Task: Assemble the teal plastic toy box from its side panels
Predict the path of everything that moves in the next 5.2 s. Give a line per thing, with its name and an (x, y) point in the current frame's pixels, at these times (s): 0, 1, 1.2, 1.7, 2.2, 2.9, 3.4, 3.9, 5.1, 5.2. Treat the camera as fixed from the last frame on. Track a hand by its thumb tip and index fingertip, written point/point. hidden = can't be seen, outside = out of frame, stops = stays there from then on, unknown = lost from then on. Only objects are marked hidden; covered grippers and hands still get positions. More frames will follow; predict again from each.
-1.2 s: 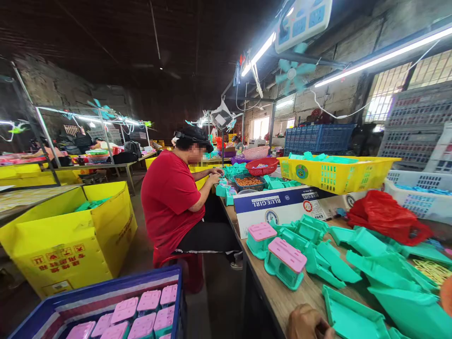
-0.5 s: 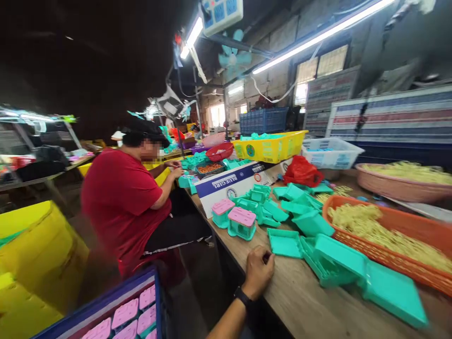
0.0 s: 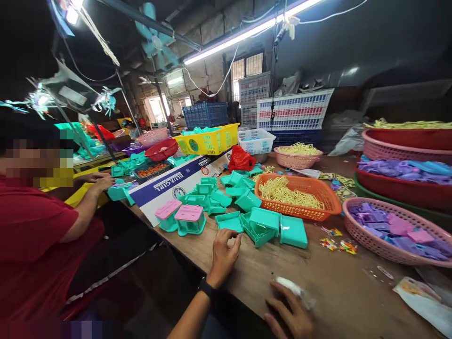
teal plastic side panel with raised edges: (265, 218) (255, 251) (255, 251) (256, 259) (275, 282) (289, 275) (289, 246) stops
teal plastic box half shell: (293, 231) (293, 232) (293, 230) (321, 244) (315, 278) (310, 263) (317, 255) (323, 247) (339, 311) (341, 318)
teal plastic box half with round tab: hidden hidden hidden hidden hidden hidden hidden (225, 192) (270, 275) (268, 272)
left hand: (238, 235)/(240, 237) (244, 246)/(247, 253) (243, 249)/(248, 254) (244, 258)/(248, 254) (271, 269)/(266, 257) (301, 314)/(288, 261) (230, 213)/(232, 208) (219, 194)/(221, 196) (260, 280)/(257, 257) (264, 283)/(260, 267)
right hand: (271, 309)/(265, 298) (292, 242)/(287, 223) (292, 241)/(289, 224) (332, 229)/(335, 251) (324, 245)/(330, 273) (306, 280)/(320, 246) unknown

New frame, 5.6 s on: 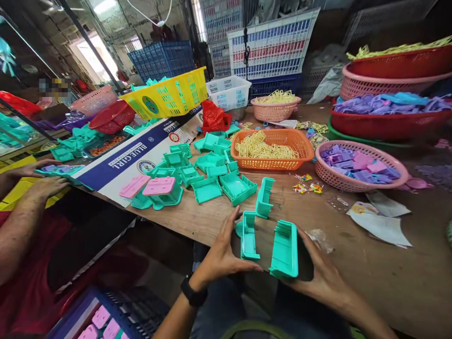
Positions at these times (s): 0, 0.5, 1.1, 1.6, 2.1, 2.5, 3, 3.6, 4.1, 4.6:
teal plastic box half shell: (285, 250) (278, 247) (278, 248) (278, 249) (280, 248) (280, 247) (280, 246) (279, 246) (275, 249) (275, 247)
teal plastic box half with round tab: (248, 235) (258, 244) (259, 243) (259, 244) (259, 243) (260, 243) (260, 242) (260, 242) (259, 244) (253, 241)
left hand: (264, 274)/(241, 208) (270, 283)/(262, 220) (271, 280)/(261, 219) (271, 279)/(261, 220) (272, 278)/(259, 220) (274, 277)/(262, 221) (275, 276)/(260, 220) (273, 275)/(260, 220) (280, 278)/(260, 221) (276, 277)/(259, 216)
right hand: (284, 269)/(290, 226) (282, 270)/(282, 223) (280, 275)/(279, 224) (280, 277)/(278, 222) (281, 278)/(283, 218) (280, 275)/(286, 221) (282, 275)/(284, 219) (285, 276)/(276, 219) (282, 288)/(274, 223) (269, 281)/(273, 221)

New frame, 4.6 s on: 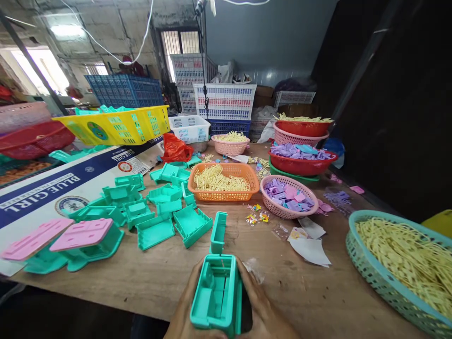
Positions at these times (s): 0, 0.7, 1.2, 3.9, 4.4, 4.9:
teal plastic box half shell: (227, 295) (235, 284) (233, 291) (222, 308) (236, 319) (232, 304)
teal plastic box half with round tab: (205, 292) (213, 284) (212, 290) (212, 281) (224, 285) (221, 275)
left hand: outside/(212, 257) outside/(224, 252) outside/(224, 253) outside/(205, 271) outside/(208, 287) (232, 330)/(207, 284)
right hand: outside/(229, 259) (228, 325)/(240, 245) (231, 330)/(236, 249) unknown

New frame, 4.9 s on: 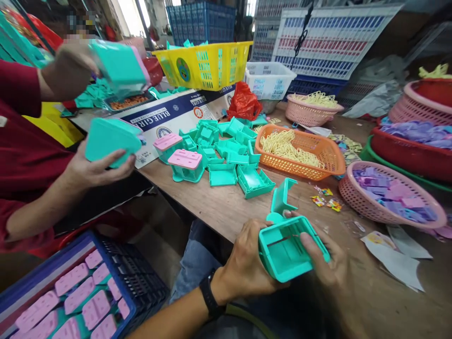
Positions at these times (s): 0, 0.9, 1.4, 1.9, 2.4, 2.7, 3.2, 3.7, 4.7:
teal plastic box half shell: (297, 259) (292, 262) (288, 258) (285, 254) (286, 275) (289, 270) (292, 259) (299, 264) (304, 276)
teal plastic box half with round tab: (288, 233) (286, 240) (284, 237) (282, 235) (285, 249) (289, 246) (285, 235) (296, 241) (300, 247)
left hand: (292, 275)/(277, 233) (286, 273)/(276, 243) unknown
right hand: (306, 235)/(290, 222) (289, 242)/(294, 246) unknown

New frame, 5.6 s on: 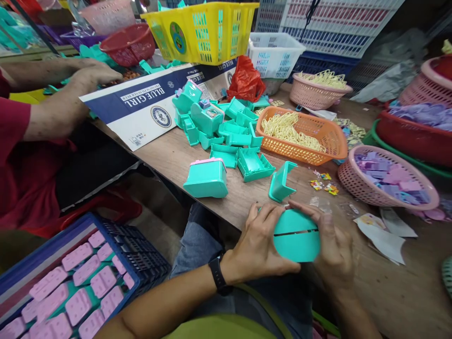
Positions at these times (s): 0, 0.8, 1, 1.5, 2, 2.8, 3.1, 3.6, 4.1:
teal plastic box half shell: (297, 247) (295, 243) (288, 241) (302, 254) (318, 240) (306, 238) (295, 247) (311, 244) (300, 253)
teal plastic box half with round tab: (294, 221) (292, 218) (289, 216) (305, 230) (314, 211) (304, 211) (294, 224) (307, 219) (297, 227)
left hand: (305, 274)/(292, 211) (295, 262)/(288, 211) (298, 262)/(289, 208) (308, 272)/(303, 228) (305, 262)/(290, 190) (300, 262)/(287, 206) (297, 262)/(294, 225) (309, 264)/(295, 200) (301, 256)/(294, 228)
right hand: (327, 218)/(291, 207) (327, 215)/(297, 208) (315, 244)/(304, 199) (305, 243)/(297, 210) (379, 226)/(334, 199) (351, 245)/(340, 207) (311, 227)/(294, 215) (355, 214)/(312, 210) (316, 248)/(286, 209)

